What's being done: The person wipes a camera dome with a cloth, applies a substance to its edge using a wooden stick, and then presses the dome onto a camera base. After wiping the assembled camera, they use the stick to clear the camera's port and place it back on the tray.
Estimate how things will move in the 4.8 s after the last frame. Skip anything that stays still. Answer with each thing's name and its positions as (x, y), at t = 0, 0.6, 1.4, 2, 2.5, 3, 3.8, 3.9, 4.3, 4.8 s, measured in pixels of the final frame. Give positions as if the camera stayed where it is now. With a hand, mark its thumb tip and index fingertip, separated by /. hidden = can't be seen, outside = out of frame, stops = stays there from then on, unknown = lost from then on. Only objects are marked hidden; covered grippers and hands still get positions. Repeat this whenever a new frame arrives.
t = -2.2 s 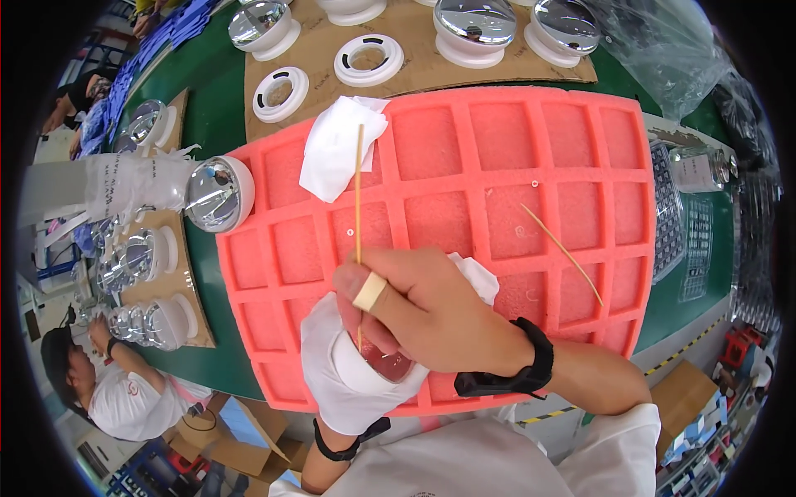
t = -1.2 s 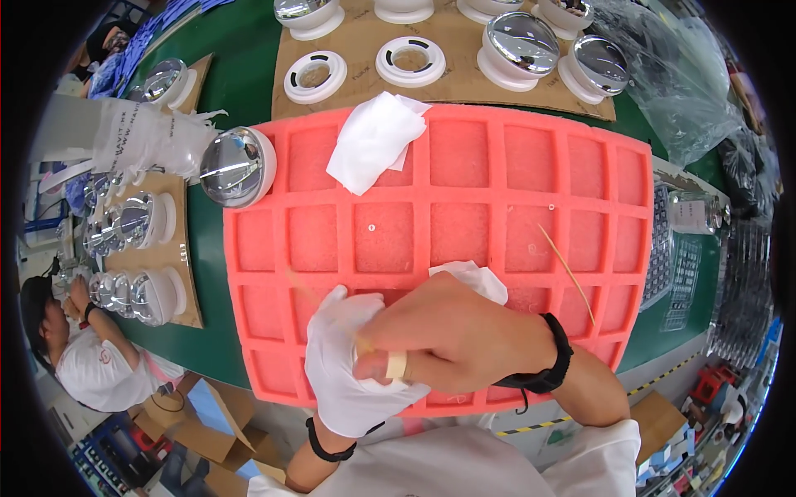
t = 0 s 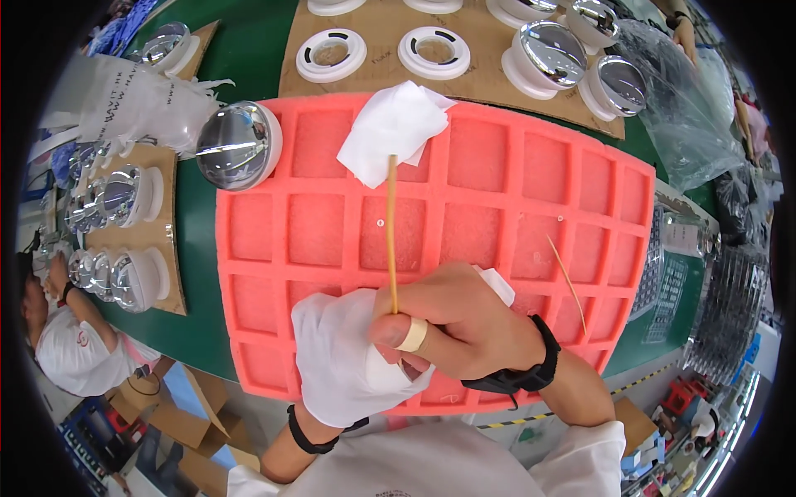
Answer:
white dome camera: (393, 360) (389, 362) (389, 342) (389, 345) (390, 346) (396, 355) (397, 350) stops
wooden stick: (392, 263) (373, 283) (410, 251) (423, 245) (472, 278) (449, 279) (482, 284) (496, 292) (463, 270) (482, 287)
left hand: (405, 344)/(397, 321) (415, 348)/(399, 315) (416, 346)/(383, 295) (416, 349)/(377, 302) (414, 342)/(382, 301) (423, 355)/(389, 309) (416, 348)/(389, 305) (422, 354)/(388, 301) (416, 341)/(390, 307) (425, 354)/(391, 302)
right hand: (379, 327)/(395, 350) (381, 350)/(391, 356) (397, 309)/(411, 318) (400, 290)/(400, 320) (421, 306)/(410, 340) (385, 359)/(403, 363) (400, 335)/(407, 352) (395, 347)/(411, 358) (414, 320)/(409, 351) (407, 343)/(405, 356)

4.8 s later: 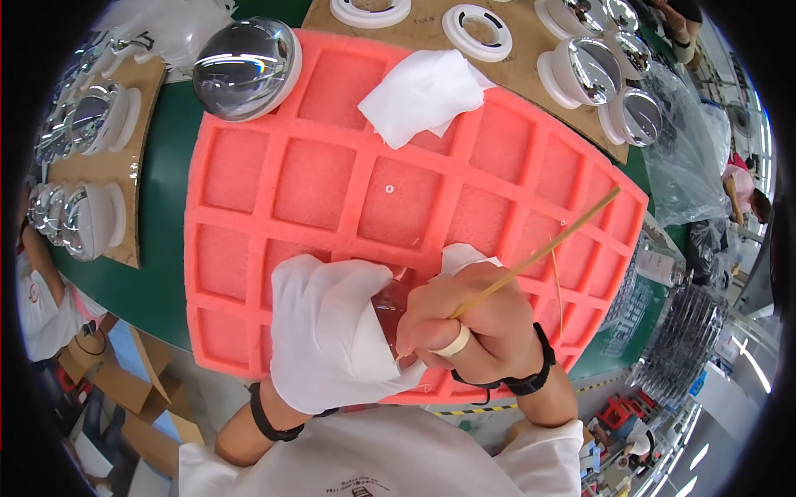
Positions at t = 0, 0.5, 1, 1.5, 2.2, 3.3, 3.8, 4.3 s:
white dome camera: (386, 331) (385, 332) (380, 335) (383, 328) (381, 344) (379, 329) (381, 308) (365, 334)
wooden stick: (506, 277) (497, 261) (500, 288) (459, 248) (473, 243) (457, 236) (540, 239) (424, 334)
left hand: (406, 339)/(390, 280) (405, 331)/(390, 280) (402, 338)/(390, 287) (402, 340)/(382, 279) (390, 323)/(397, 293) (400, 345)/(384, 286) (370, 355)/(378, 279) (352, 369)/(337, 314)
right hand: (421, 330)/(405, 342) (439, 311)/(414, 339) (398, 347)/(410, 356) (402, 326)/(406, 343) (418, 300)/(404, 334) (427, 284)/(403, 327) (520, 246)/(462, 256) (400, 368)/(357, 295)

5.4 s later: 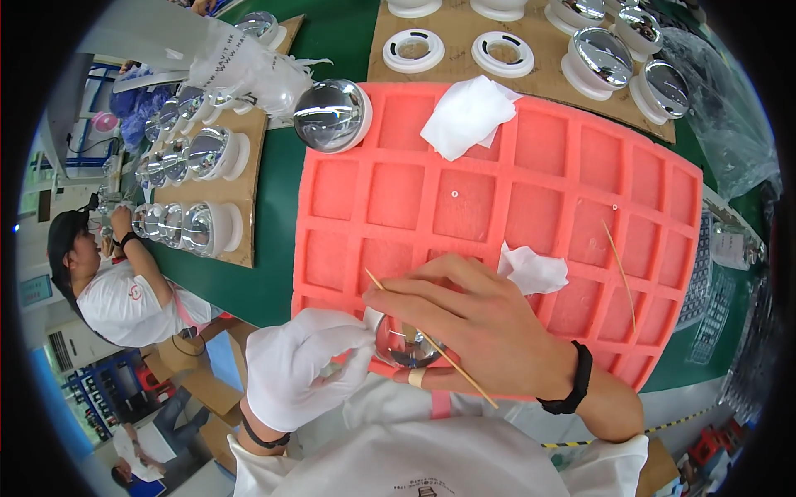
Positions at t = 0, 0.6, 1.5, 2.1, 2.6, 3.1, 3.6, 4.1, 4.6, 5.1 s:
white dome camera: (403, 333) (399, 343) (400, 344) (400, 344) (400, 343) (406, 341) (410, 336) (409, 331) (401, 335) (436, 304)
wooden stick: (429, 340) (424, 350) (425, 353) (421, 360) (412, 373) (420, 358) (437, 345) (441, 336) (427, 347) (479, 316)
left hand: (360, 342)/(362, 337) (367, 350)/(356, 347) (361, 358)/(349, 345) (367, 363)/(355, 356) (370, 373)/(362, 355) (372, 358)/(359, 373) (371, 356)/(360, 373) (354, 350)/(351, 364) (357, 358)/(350, 367) (273, 382)/(290, 397)
right hand: (418, 379)/(377, 300) (414, 373)/(372, 305) (409, 374)/(373, 311) (402, 367)/(376, 316) (391, 372)/(373, 327) (408, 367)/(376, 314) (416, 374)/(387, 305) (419, 377)/(389, 288) (403, 379)/(378, 298) (439, 339)/(429, 261)

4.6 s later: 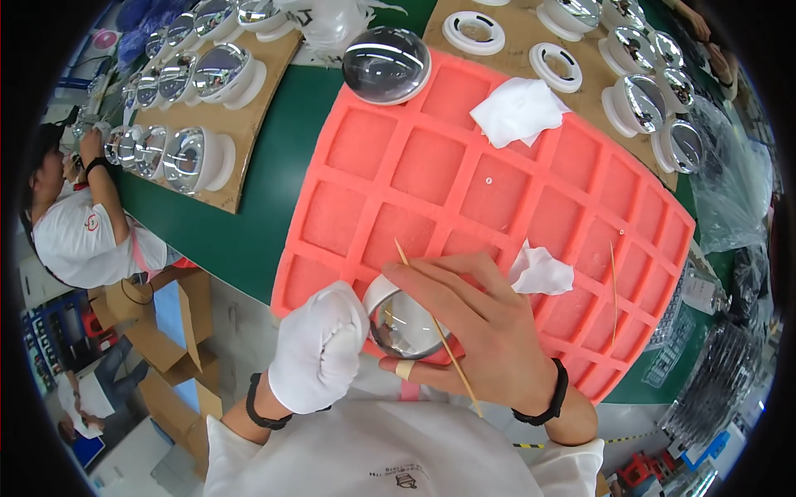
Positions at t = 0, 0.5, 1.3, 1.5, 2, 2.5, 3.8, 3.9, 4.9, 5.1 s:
white dome camera: (407, 314) (451, 287) (468, 288) (472, 288) (463, 297) (447, 317) (472, 291) (472, 292) (481, 287) (467, 278)
wooden stick: (439, 331) (502, 306) (603, 256) (592, 250) (570, 247) (548, 241) (551, 217) (547, 212) (580, 259) (570, 227)
left hand: (355, 334)/(347, 344) (248, 352)/(264, 371) (393, 338)/(400, 307) (468, 348)/(486, 255) (483, 317)/(480, 257) (471, 329)/(470, 266) (492, 331)/(485, 253) (493, 331)/(486, 251) (496, 330)/(501, 260) (485, 321)/(490, 251)
right hand: (401, 362)/(400, 271) (449, 324)/(463, 241) (586, 243)/(545, 234) (577, 237)/(540, 252) (528, 252)/(509, 270) (477, 266)/(476, 271) (565, 231)/(539, 181) (576, 234)/(544, 184) (654, 215)/(610, 253) (623, 169)/(587, 234)

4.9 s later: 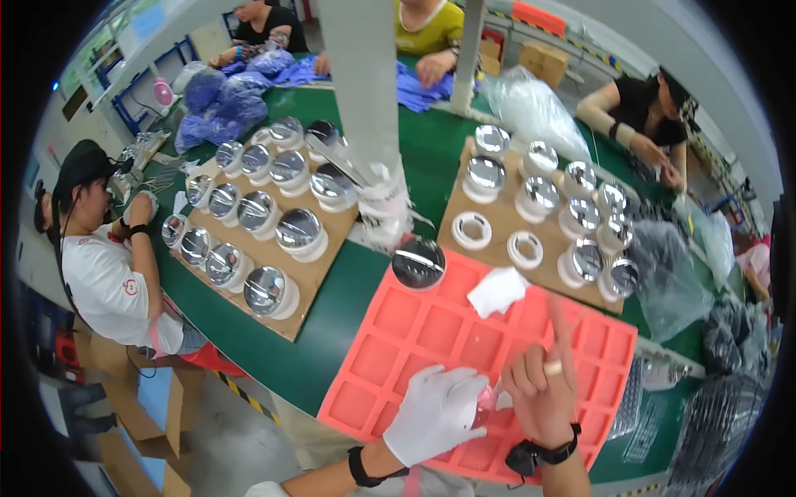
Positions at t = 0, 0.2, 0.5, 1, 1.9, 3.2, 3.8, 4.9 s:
white dome camera: (470, 401) (460, 397) (464, 405) (462, 407) (461, 414) (462, 412) (460, 417) (456, 421)
wooden stick: (525, 369) (520, 354) (526, 355) (535, 386) (525, 367) (515, 383) (516, 361) (507, 350)
left hand: (482, 430)/(482, 382) (474, 426)/(475, 377) (466, 427)/(469, 386) (473, 414)/(467, 380) (459, 413)/(464, 389) (474, 419)/(470, 382) (468, 426)/(469, 395) (471, 425)/(469, 384)
right hand: (566, 336)/(543, 363) (552, 315)/(531, 356) (562, 318)/(537, 364) (577, 368)/(522, 412) (560, 333)/(532, 386) (499, 378)/(489, 411) (547, 331)/(522, 383) (515, 323)/(506, 378)

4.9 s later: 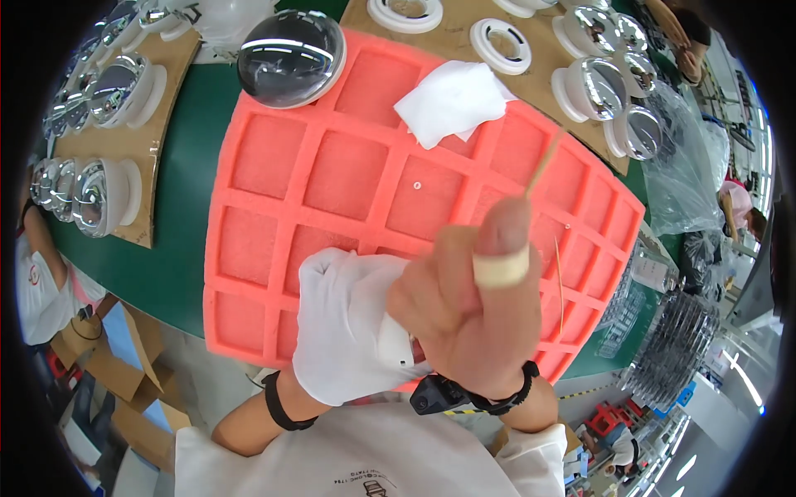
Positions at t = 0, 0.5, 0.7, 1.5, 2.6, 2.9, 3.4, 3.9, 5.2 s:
white dome camera: (398, 334) (402, 327) (405, 325) (413, 322) (408, 315) (411, 310) (405, 330) (404, 330) (410, 324)
wooden stick: (495, 248) (488, 248) (506, 242) (495, 239) (492, 239) (500, 218) (498, 243) (484, 229) (498, 244)
right hand: (522, 193)/(488, 304) (478, 227)/(479, 301) (564, 191)/(512, 284) (534, 180)/(507, 270) (539, 164)/(493, 254) (560, 143)/(532, 220) (554, 172)/(504, 273) (513, 151)/(499, 264) (545, 184)/(503, 281)

